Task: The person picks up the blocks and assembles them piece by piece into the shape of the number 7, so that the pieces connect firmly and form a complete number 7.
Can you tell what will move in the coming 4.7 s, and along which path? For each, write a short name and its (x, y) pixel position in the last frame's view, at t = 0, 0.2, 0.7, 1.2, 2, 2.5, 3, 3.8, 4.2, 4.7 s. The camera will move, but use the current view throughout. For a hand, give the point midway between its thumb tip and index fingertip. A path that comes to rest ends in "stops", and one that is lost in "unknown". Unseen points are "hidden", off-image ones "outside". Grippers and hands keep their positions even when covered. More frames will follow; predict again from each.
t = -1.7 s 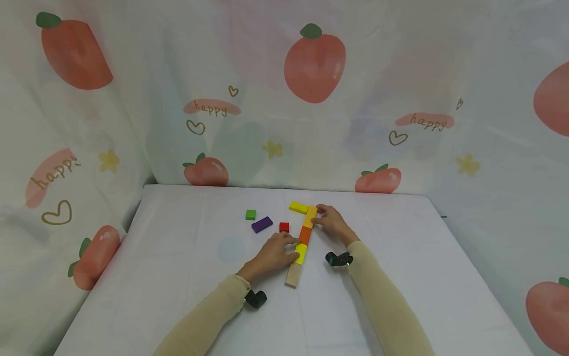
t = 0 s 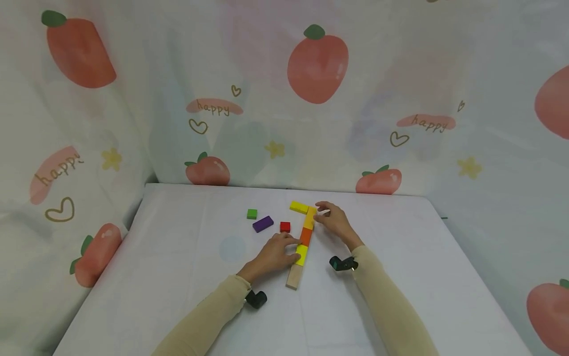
small red block: (285, 226) (285, 226) (285, 226) (285, 226) (285, 227) (286, 222) (291, 217) (302, 209) (311, 205) (316, 202)
right hand: (325, 211) (323, 211) (312, 215) (303, 220) (299, 224) (300, 220) (305, 215) (316, 209) (324, 205) (329, 202)

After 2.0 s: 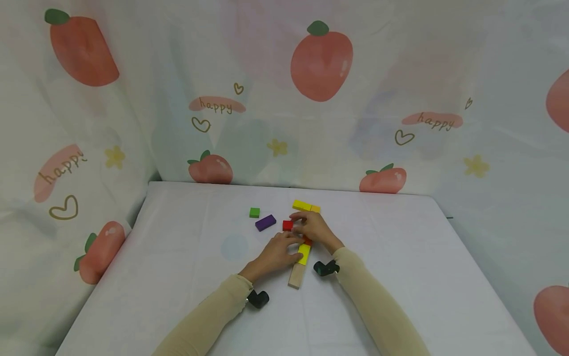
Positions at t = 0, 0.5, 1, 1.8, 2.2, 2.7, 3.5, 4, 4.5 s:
small red block: (287, 225) (288, 221) (294, 216) (305, 208) (314, 204) stops
right hand: (302, 223) (303, 219) (308, 214) (319, 208) (327, 204) (332, 201) stops

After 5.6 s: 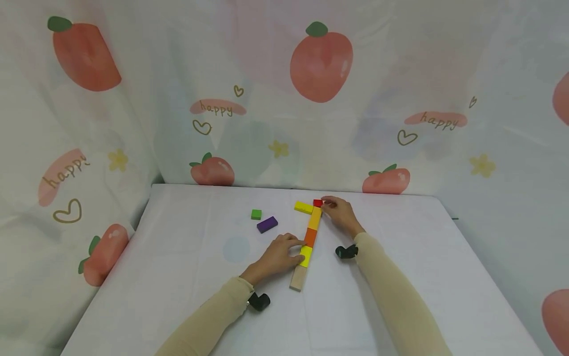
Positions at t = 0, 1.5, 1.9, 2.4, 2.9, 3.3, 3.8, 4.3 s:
left hand: (316, 250) (314, 244) (311, 227) (311, 207) (310, 201) (310, 201) (310, 206) (307, 207)

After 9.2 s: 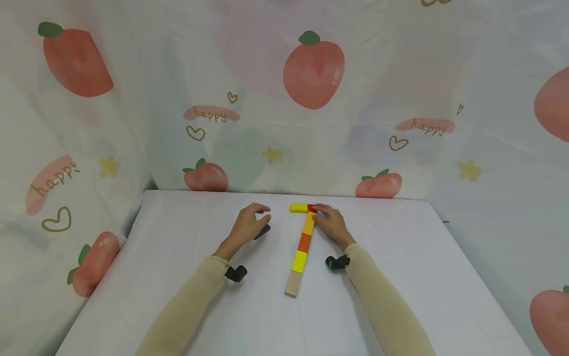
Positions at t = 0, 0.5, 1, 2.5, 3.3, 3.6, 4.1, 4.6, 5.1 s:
purple rectangular block: (263, 230) (263, 230) (263, 230) (261, 228) (265, 225) (269, 219) (273, 215) (275, 210) (278, 206)
left hand: (281, 213) (272, 220) (266, 227) (266, 229) (268, 224) (272, 220) (277, 215) (280, 210) (283, 205)

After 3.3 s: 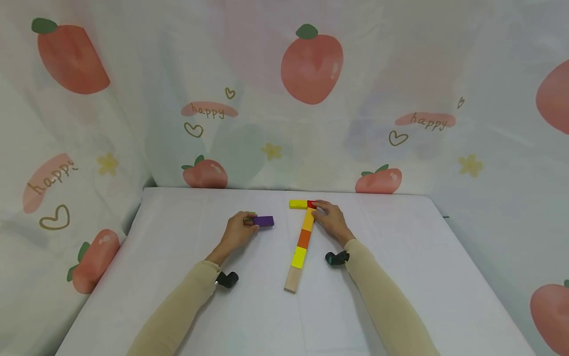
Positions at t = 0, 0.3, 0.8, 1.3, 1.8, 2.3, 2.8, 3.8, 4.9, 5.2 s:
purple rectangular block: (263, 222) (267, 216) (273, 211) (275, 207) (277, 202) stops
left hand: (268, 220) (271, 216) (276, 212) (279, 207) (282, 202) (283, 200) (285, 201) (284, 201) (274, 195) (270, 196)

